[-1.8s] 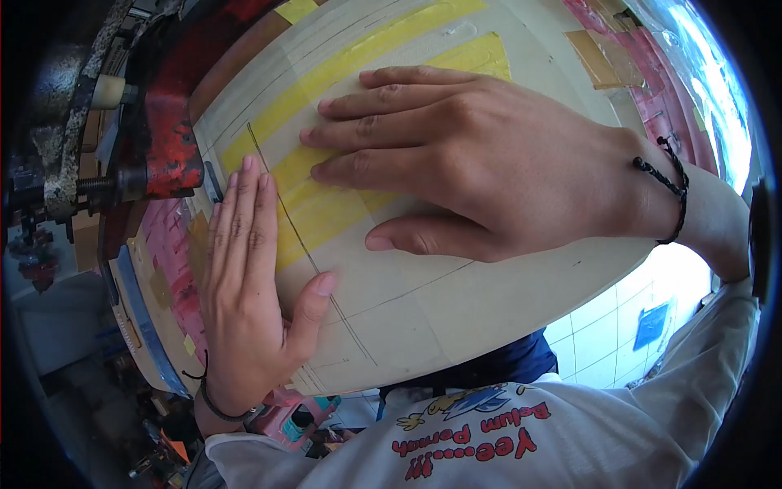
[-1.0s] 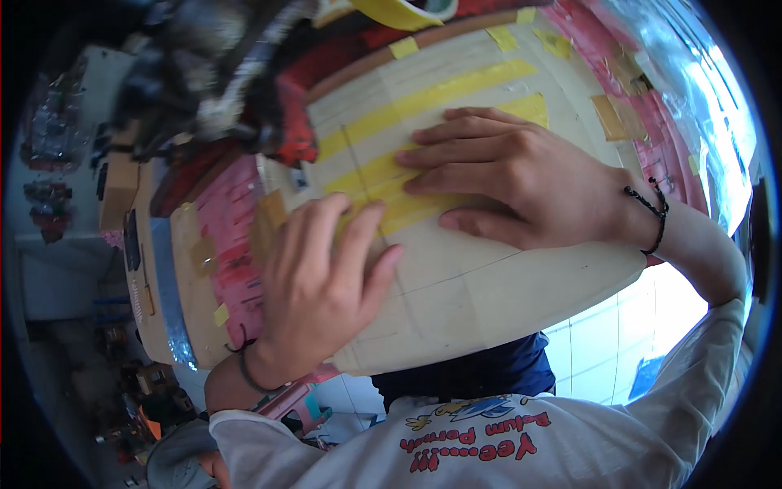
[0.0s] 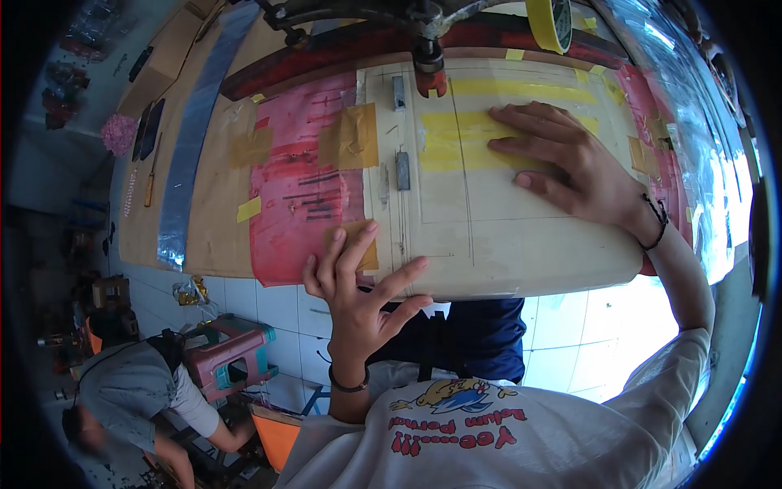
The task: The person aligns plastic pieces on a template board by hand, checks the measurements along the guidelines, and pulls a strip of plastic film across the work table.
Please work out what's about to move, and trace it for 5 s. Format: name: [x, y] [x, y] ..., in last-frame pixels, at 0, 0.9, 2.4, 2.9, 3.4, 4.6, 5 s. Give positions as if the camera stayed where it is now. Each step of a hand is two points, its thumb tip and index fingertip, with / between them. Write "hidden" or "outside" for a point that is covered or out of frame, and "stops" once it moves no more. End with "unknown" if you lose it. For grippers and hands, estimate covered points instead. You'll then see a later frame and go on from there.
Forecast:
left hand: [432, 303]/[415, 262] [422, 310]/[389, 259] [431, 294]/[409, 254] [428, 292]/[399, 250] [427, 283]/[401, 247] [416, 267]/[397, 252] [418, 267]/[403, 252]
right hand: [523, 176]/[501, 144] [519, 177]/[503, 146] [522, 169]/[501, 142] [532, 201]/[527, 176] [495, 274]/[541, 248] [490, 263]/[525, 254] [494, 264]/[530, 253]

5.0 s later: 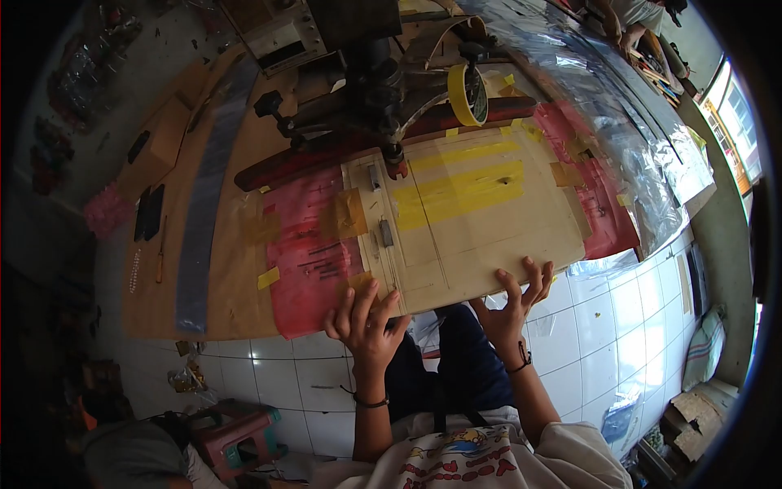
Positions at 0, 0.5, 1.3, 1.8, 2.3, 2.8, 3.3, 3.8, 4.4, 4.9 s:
small clear plastic sheet: [455, 218] [455, 218] [455, 218] [455, 218] [455, 218] [445, 210] [446, 220] [447, 212] [439, 224] [440, 245]
left hand: [408, 308]/[395, 293] [406, 306]/[393, 294] [407, 305]/[396, 291] [405, 305]/[395, 291] [426, 314]/[409, 294] [424, 316]/[409, 294] [425, 324]/[407, 295] [427, 308]/[412, 288] [438, 232]/[404, 180] [412, 230]/[379, 186]
right hand: [469, 294]/[493, 274] [470, 293]/[495, 272] [470, 290]/[493, 272] [470, 289]/[496, 271] [480, 298]/[500, 280] [417, 233]/[407, 196] [446, 275]/[440, 231] [448, 216]/[454, 181] [456, 213]/[450, 175] [460, 210]/[454, 159]

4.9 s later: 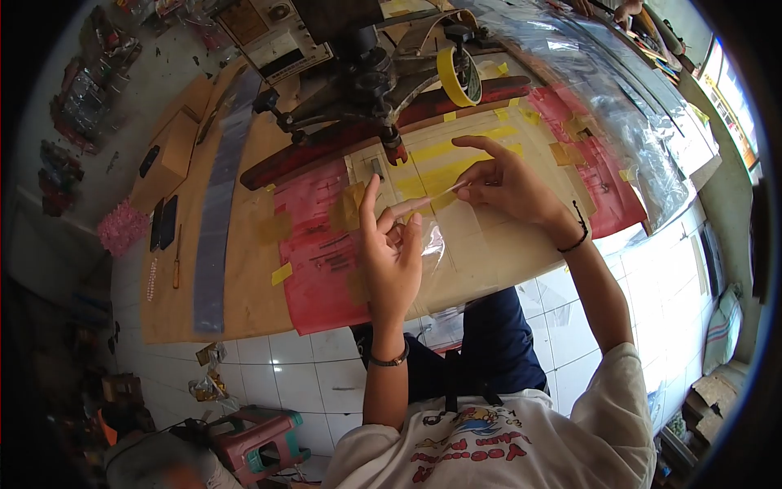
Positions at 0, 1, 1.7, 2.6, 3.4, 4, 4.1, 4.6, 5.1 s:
small clear plastic sheet: [445, 230] [444, 233] [447, 240] [459, 204] [452, 203] [452, 209] [450, 209] [451, 208] [456, 204]
left hand: [416, 216]/[380, 176] [412, 217]/[416, 212] [407, 207]/[416, 205] [497, 288]/[468, 229] [454, 286]/[429, 244] [465, 300]/[429, 245] [465, 297]/[429, 243] [462, 287]/[422, 241] [453, 277]/[418, 240]
right hand: [461, 194]/[453, 147] [480, 196]/[462, 198] [459, 206]/[461, 210] [477, 199]/[471, 167] [478, 209]/[464, 187] [464, 203]/[447, 188] [460, 202]/[444, 186] stops

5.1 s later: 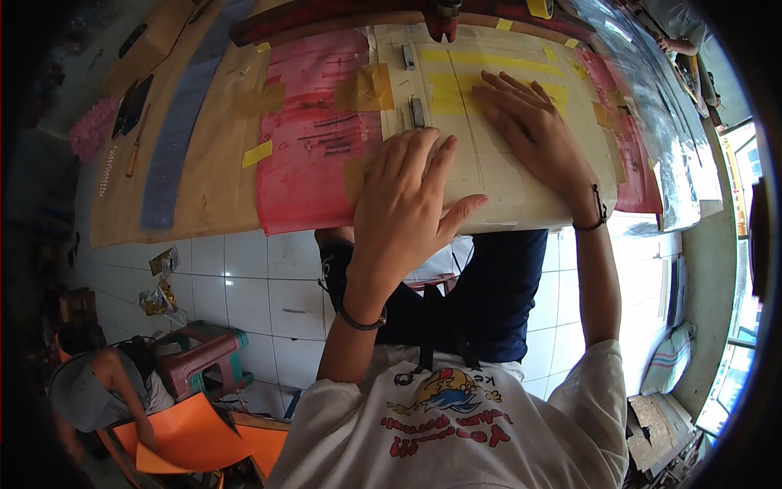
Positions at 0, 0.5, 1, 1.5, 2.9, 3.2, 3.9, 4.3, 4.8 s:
small clear plastic sheet: [489, 120] [491, 120] [492, 121] [496, 119] [496, 105] stops
left hand: [479, 196]/[447, 141] [448, 195]/[442, 172] [441, 221]/[439, 186] [438, 221]/[438, 186] [436, 224]/[434, 195] [436, 225]/[435, 195] [433, 225]/[438, 202] stops

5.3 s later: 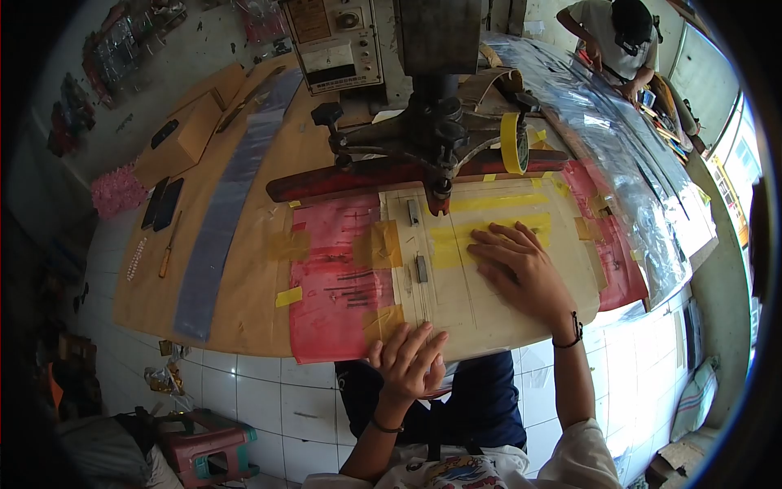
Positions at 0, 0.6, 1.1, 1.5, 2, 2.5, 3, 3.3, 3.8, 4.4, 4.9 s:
small clear plastic sheet: [484, 259] [484, 259] [484, 259] [484, 259] [483, 240] [482, 240] [482, 247] stops
left hand: [438, 357]/[442, 335] [438, 356]/[441, 335] [437, 355]/[442, 334] [435, 359]/[439, 337] [432, 369]/[432, 348] [418, 381]/[424, 358] [435, 376]/[432, 349] stops
right hand: [485, 270]/[474, 250] [484, 269]/[475, 244] [484, 269]/[474, 245] [488, 229]/[478, 202] [469, 221]/[471, 189] [469, 220]/[473, 193] [467, 229]/[460, 206] [462, 243]/[455, 211] stops

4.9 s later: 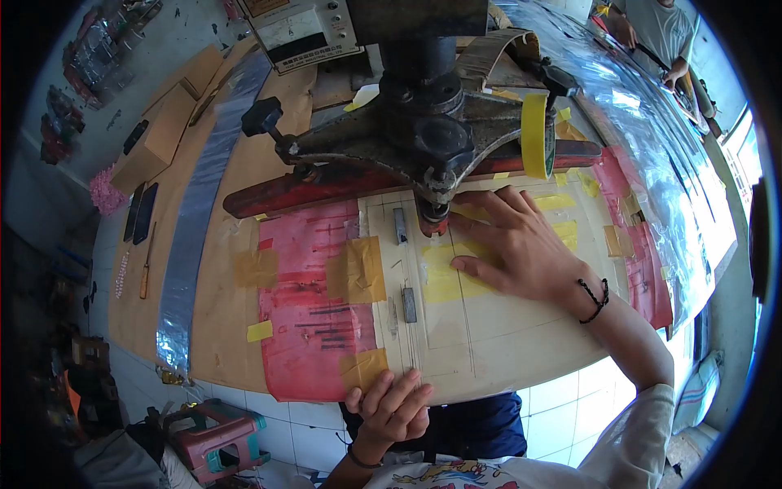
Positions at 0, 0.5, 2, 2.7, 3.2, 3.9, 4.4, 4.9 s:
clear plastic film strip: hidden hidden hidden hidden hidden hidden [461, 359] [469, 395]
left hand: [424, 410]/[426, 387] [424, 409]/[430, 384] [431, 407]/[432, 384] [426, 396]/[424, 379] [433, 387]/[425, 376] [432, 381]/[422, 376] stops
right hand: [460, 264]/[453, 219] [461, 263]/[454, 220] [464, 263]/[456, 222] [494, 281]/[484, 245] [504, 376]/[545, 351] [454, 403]/[451, 387] [444, 383]/[443, 375] [478, 415]/[458, 405]

